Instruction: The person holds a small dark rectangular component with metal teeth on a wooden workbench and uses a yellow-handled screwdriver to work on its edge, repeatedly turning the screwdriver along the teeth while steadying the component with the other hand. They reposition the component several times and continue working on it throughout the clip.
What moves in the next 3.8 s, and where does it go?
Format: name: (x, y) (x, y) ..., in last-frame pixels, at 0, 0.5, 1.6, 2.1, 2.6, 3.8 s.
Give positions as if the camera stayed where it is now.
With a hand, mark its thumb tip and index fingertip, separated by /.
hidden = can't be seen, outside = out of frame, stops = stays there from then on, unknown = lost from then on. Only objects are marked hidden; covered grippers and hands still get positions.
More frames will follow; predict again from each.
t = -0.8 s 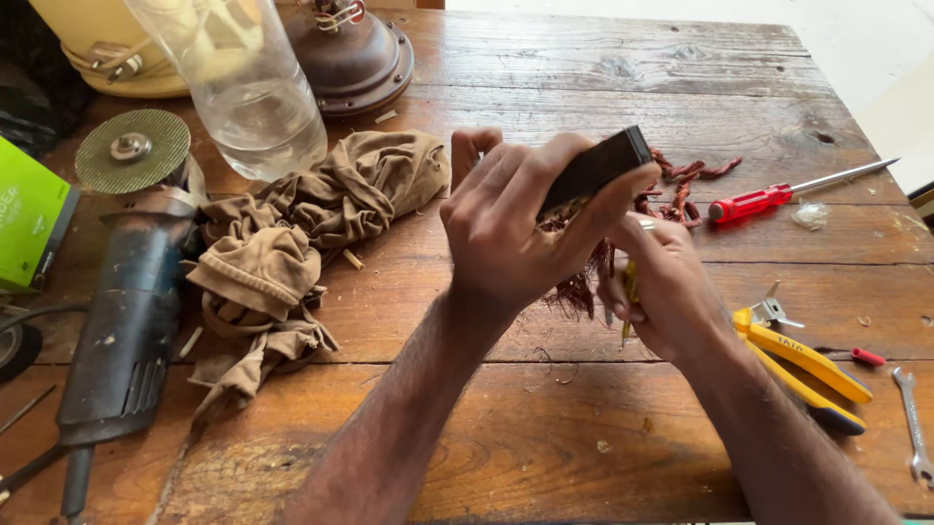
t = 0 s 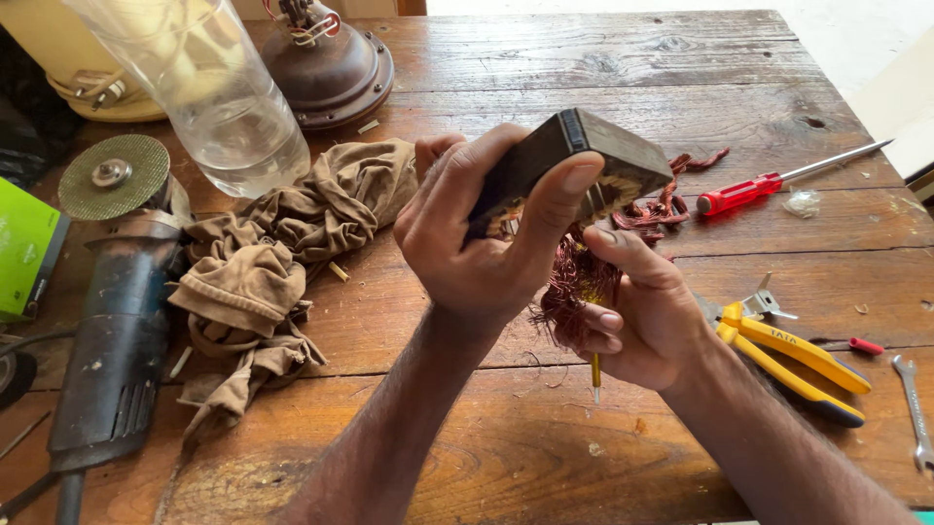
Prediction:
dark rectangular motor stator with copper windings: (572, 178) (544, 160) (472, 193) (467, 197) (550, 237) (549, 212)
yellow-handled screwdriver: (593, 303) (594, 292) (631, 205) (641, 199) (670, 187) (618, 284)
left hand: (585, 182)/(540, 145) (542, 151)/(521, 137) (478, 136)/(442, 112) (515, 216)/(470, 124) (608, 224)/(500, 205) (560, 236)/(539, 194)
right hand: (600, 233)/(568, 250) (602, 202)/(550, 252) (599, 201)/(625, 158) (608, 200)/(639, 157) (646, 189)/(673, 155) (582, 292)/(591, 265)

